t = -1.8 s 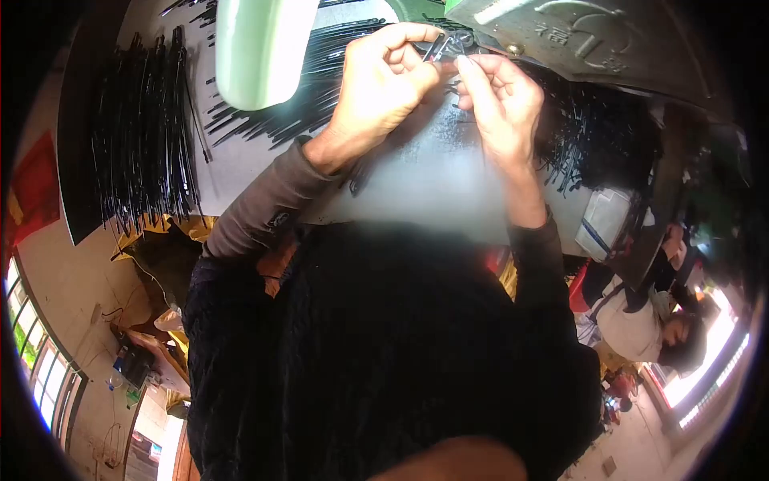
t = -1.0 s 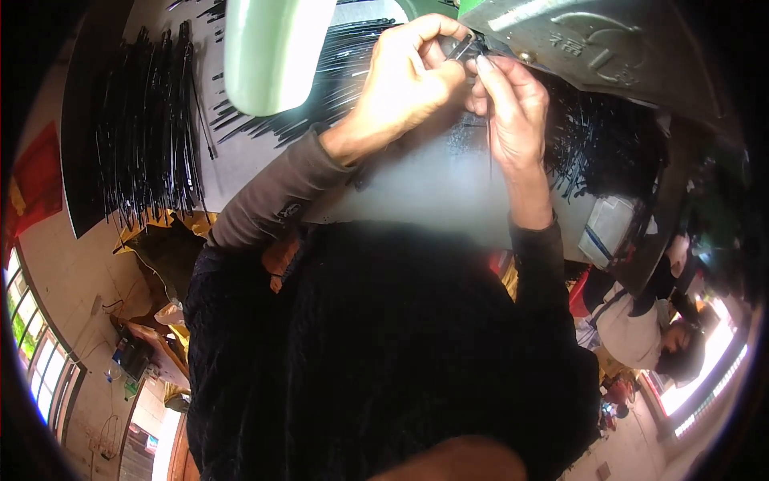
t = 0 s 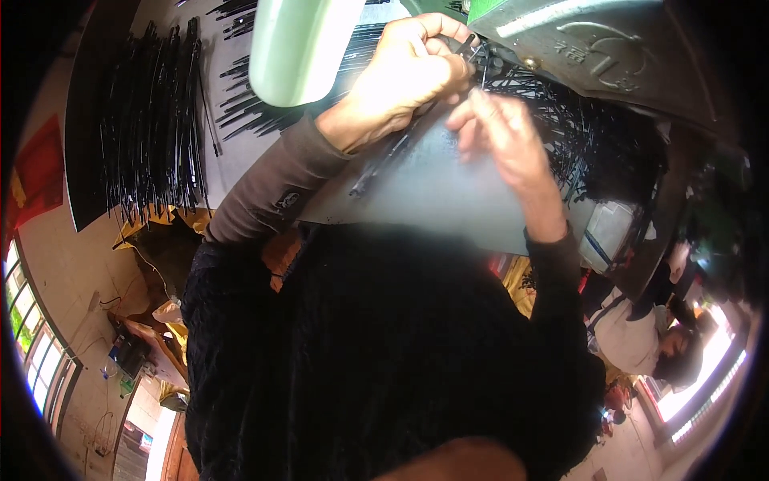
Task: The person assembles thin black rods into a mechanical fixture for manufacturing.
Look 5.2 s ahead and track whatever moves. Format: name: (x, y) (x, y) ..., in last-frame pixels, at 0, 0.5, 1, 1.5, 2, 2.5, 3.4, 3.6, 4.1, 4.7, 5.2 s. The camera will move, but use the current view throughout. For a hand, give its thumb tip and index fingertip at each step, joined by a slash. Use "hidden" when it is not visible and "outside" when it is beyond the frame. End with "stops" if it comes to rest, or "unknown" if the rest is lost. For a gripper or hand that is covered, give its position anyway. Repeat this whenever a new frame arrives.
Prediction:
bundle of black ribs: (418, 118) (456, 106) (457, 101) (453, 100) (386, 104) hidden hidden hidden hidden hidden hidden
thin black wire rod: (483, 87) (462, 106) (463, 117) (462, 113) hidden hidden hidden hidden hidden hidden hidden
short black rod: hidden hidden hidden hidden (396, 107) (391, 106) (405, 143) (419, 128) hidden hidden hidden
short black rod: hidden hidden hidden hidden hidden hidden (374, 147) (402, 131) hidden hidden hidden
short black rod: hidden hidden hidden hidden hidden hidden hidden hidden hidden (334, 131) (362, 132)
left hand: (469, 66)/(477, 61) (482, 53)/(472, 34) (492, 53)/(479, 36) (488, 64)/(483, 59) (484, 43)/(482, 48) (217, 99)/(211, 86) (398, 167)/(401, 176) (412, 160)/(408, 164) (378, 163)/(368, 155) (287, 157)/(285, 151) (317, 165)/(313, 162)
right hand: (472, 90)/(452, 124) (468, 90)/(458, 129) (473, 86)/(462, 127) (477, 87)/(466, 130) (470, 118)/(466, 103) (441, 101)/(433, 90) (444, 171)/(446, 167) (417, 183)/(422, 176) (413, 136)/(407, 116) (390, 132)/(390, 117) (377, 141)/(379, 135)

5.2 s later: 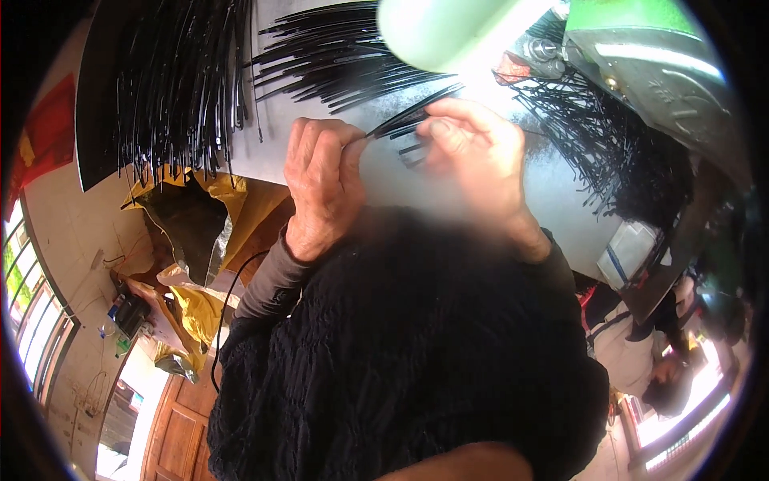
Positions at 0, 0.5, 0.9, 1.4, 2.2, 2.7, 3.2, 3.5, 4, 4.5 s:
short black rod: (411, 111) (441, 118) (440, 118) (440, 118) hidden hidden hidden hidden hidden hidden
short black rod: hidden hidden hidden hidden (408, 57) (416, 111) hidden hidden hidden hidden
short black rod: hidden hidden hidden hidden hidden hidden hidden (415, 75) (437, 77) (454, 87)
left hand: (357, 139)/(355, 136) (427, 130)/(427, 105) (422, 138)/(421, 137) (399, 135)/(395, 140) (369, 127)/(366, 121) (375, 110)/(374, 104) (374, 123)/(377, 113) (365, 114)/(368, 105) (370, 123)/(375, 111) (366, 102)/(354, 90)
right hand: (428, 123)/(428, 117) (431, 150)/(438, 153) (431, 158)/(431, 147) (498, 127)/(477, 131) (468, 78)/(466, 71) (468, 112)/(463, 97) (468, 81)/(469, 73) (470, 73)/(469, 60) (487, 83)/(487, 75) (498, 106)/(503, 98)

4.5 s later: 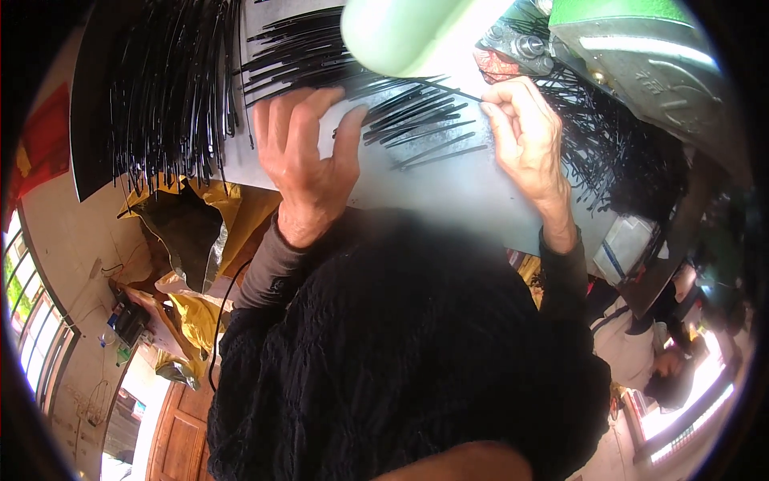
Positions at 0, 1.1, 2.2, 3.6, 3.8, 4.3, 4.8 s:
short black rod: (442, 88) (438, 119) hidden hidden hidden hidden hidden
left hand: (355, 106)/(341, 94) (398, 124)/(404, 104) (356, 109)/(358, 104) (383, 147)/(378, 148) (416, 156)/(417, 142) (354, 109)/(354, 97) (362, 111)/(365, 104)
right hand: (487, 105)/(491, 97) (488, 122)/(488, 115) (419, 113)/(429, 107) (442, 84)/(441, 73) (445, 80)/(447, 71) (450, 86)/(454, 77) (456, 97)/(454, 79)

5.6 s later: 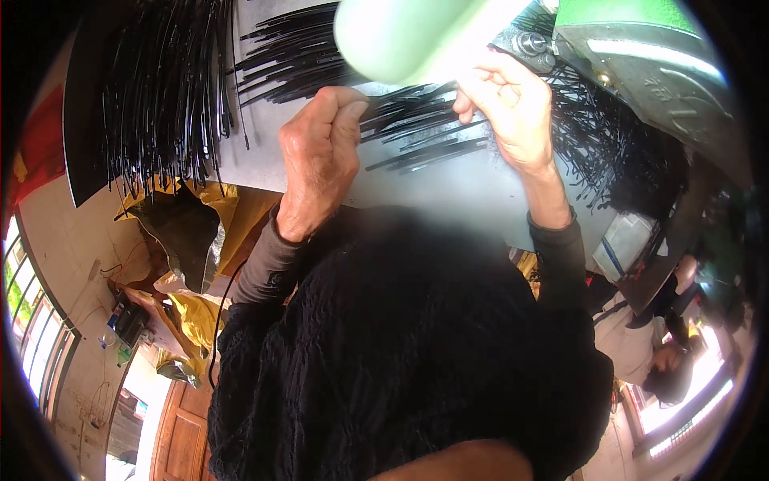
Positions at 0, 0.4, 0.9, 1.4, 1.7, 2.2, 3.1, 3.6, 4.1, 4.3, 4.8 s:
short black rod: (396, 103) (381, 103) (389, 103) (416, 109) (447, 138) (366, 106) hidden hidden hidden hidden hidden
short black rod: hidden (353, 88) (350, 75) (410, 77) (433, 104) hidden hidden hidden hidden hidden hidden
left hand: (357, 104)/(359, 103) (333, 95)/(340, 97) (321, 89)/(333, 93) (350, 102)/(356, 100) (385, 125)/(391, 123) (321, 114)/(317, 109) (311, 114)/(318, 102) (306, 115)/(305, 107) (349, 122)/(343, 113) (313, 100)/(319, 91) (326, 108)/(335, 96)
right hand: (462, 80)/(455, 61) (461, 78)/(458, 64) (461, 90)/(458, 76) (471, 119)/(471, 102) (457, 135)/(450, 90) (438, 128)/(430, 106) (418, 79)/(413, 66) (417, 91)/(417, 85) (403, 118)/(409, 108) (419, 123)/(419, 115) (417, 83)/(414, 75)

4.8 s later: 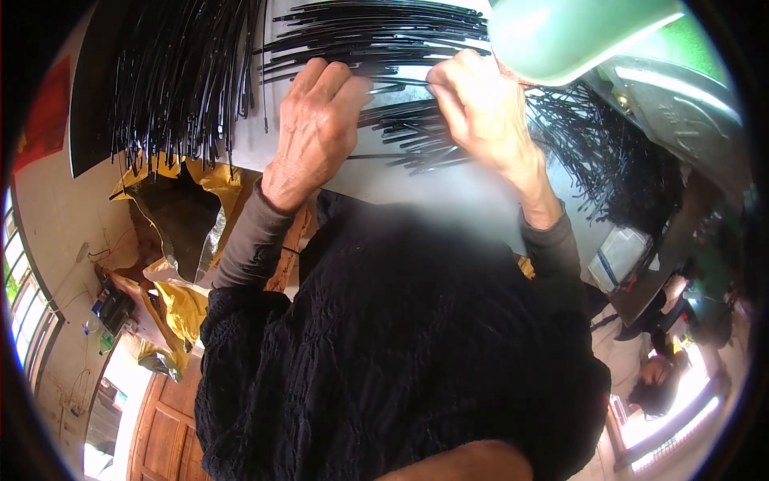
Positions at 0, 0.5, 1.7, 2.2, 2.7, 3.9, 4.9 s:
small bunch of short black rods: hidden (345, 73) (359, 89) (365, 109) (363, 115) (340, 99) (231, 111)
left hand: (350, 100)/(362, 89) (321, 87)/(310, 75) (339, 94)/(344, 77) (348, 107)/(361, 94) (352, 119)/(363, 103) (317, 103)/(331, 88) (241, 94)/(247, 83)
right hand: (442, 87)/(440, 78) (472, 91)/(473, 72) (415, 86)/(415, 73) (411, 76)/(409, 67) (408, 76)/(407, 66) (395, 85)/(387, 68) (371, 94)/(364, 94)

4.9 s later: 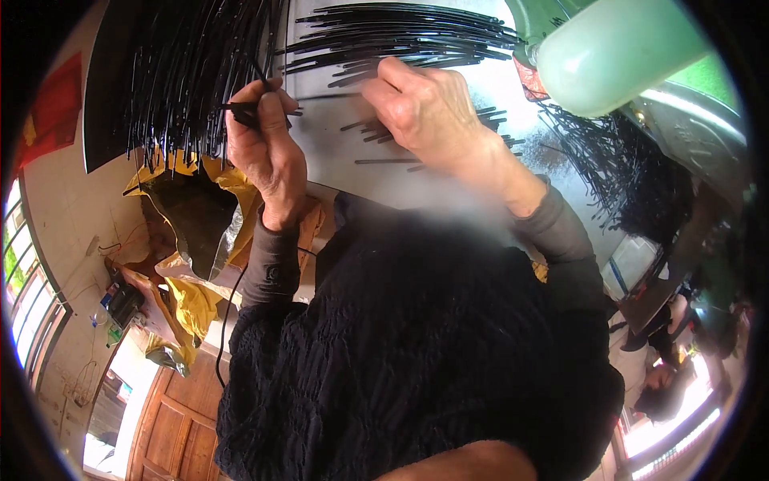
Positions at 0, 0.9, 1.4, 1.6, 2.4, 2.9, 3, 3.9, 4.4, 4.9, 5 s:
small bunch of short black rods: (252, 111) (365, 106) (402, 123) (403, 122) (398, 117) (402, 116) (406, 112) (347, 80) (397, 79) (401, 88) (404, 88)
left hand: (262, 94)/(268, 84) (354, 97)/(374, 74) (400, 120)/(421, 97) (412, 118)/(422, 98) (389, 120)/(409, 73) (392, 108)/(414, 72) (389, 101)/(411, 74) (347, 75)/(367, 52) (379, 85)/(393, 72) (380, 89)/(402, 71) (383, 88)/(403, 70)
right hand: (392, 98)/(385, 98) (495, 97)/(494, 82) (491, 91)/(491, 79) (490, 93)/(486, 77) (460, 102)/(456, 91) (458, 86)/(459, 80) (459, 85)/(459, 79) (464, 99)/(465, 88) (453, 102)/(453, 92) (467, 85)/(469, 67) (461, 86)/(463, 67)

